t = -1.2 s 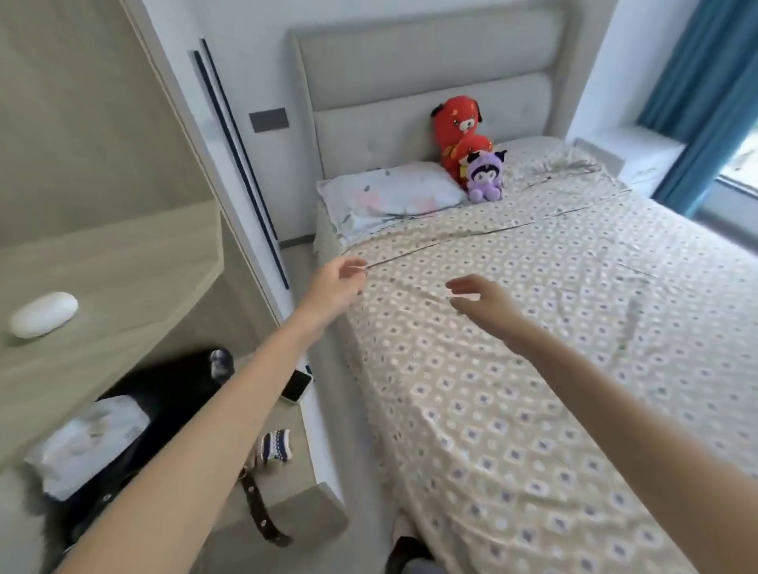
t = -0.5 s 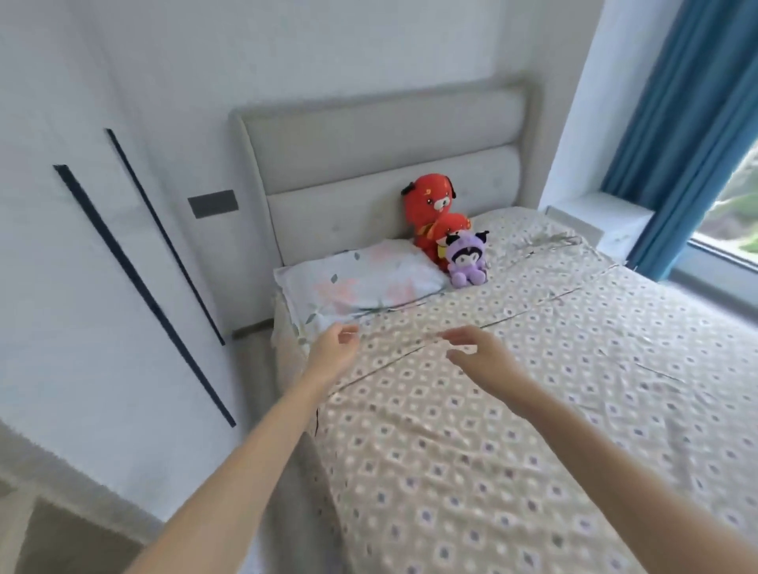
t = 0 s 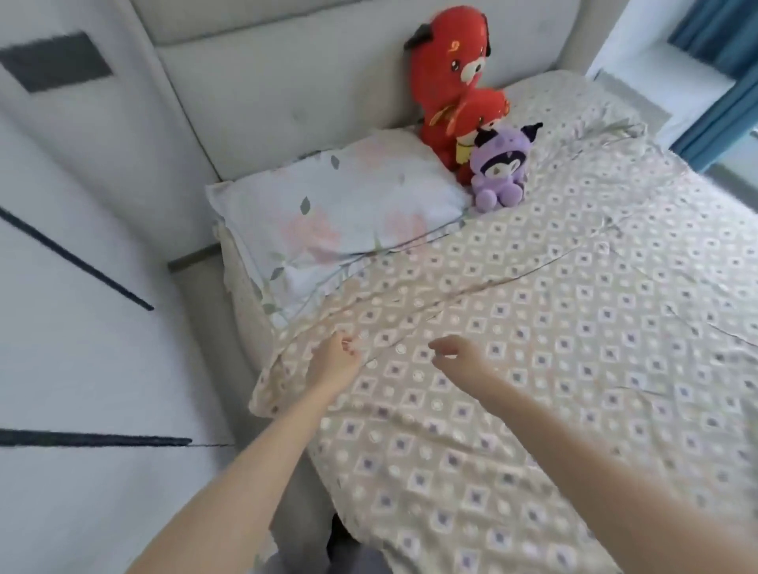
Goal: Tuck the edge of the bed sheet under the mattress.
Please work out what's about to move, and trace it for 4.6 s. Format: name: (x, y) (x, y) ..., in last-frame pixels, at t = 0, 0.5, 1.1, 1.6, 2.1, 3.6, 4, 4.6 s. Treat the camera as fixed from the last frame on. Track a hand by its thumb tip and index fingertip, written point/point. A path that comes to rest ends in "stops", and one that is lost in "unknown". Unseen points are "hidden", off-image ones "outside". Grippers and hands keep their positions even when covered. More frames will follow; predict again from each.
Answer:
beige diamond-patterned bed sheet: (545, 343) (471, 327) (469, 326) (438, 340) (416, 343) (426, 352) (454, 364) (505, 426)
left hand: (356, 347)/(351, 335) (335, 365)/(351, 339) (321, 378)/(337, 376) (282, 339)/(279, 329) (260, 332)/(263, 334) (326, 423)/(306, 415) (311, 414)/(307, 416) (364, 491)/(362, 455)
right hand: (438, 355)/(429, 343) (397, 342)/(395, 342) (400, 365)/(399, 364) (341, 375)/(346, 379) (300, 397)/(304, 398) (356, 391)/(345, 381) (377, 403)/(365, 395) (409, 505)/(412, 467)

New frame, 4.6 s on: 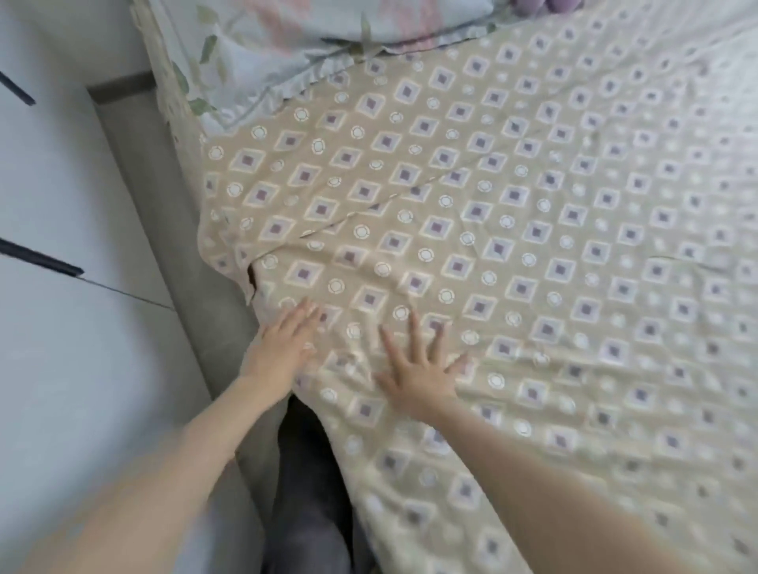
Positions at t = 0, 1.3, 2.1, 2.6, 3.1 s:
beige diamond-patterned bed sheet: (521, 272) (623, 465) outside outside outside
left hand: (315, 345)/(317, 301) (478, 558)/(509, 516) outside outside outside
right hand: (375, 366)/(384, 322) outside/(577, 531) outside outside outside

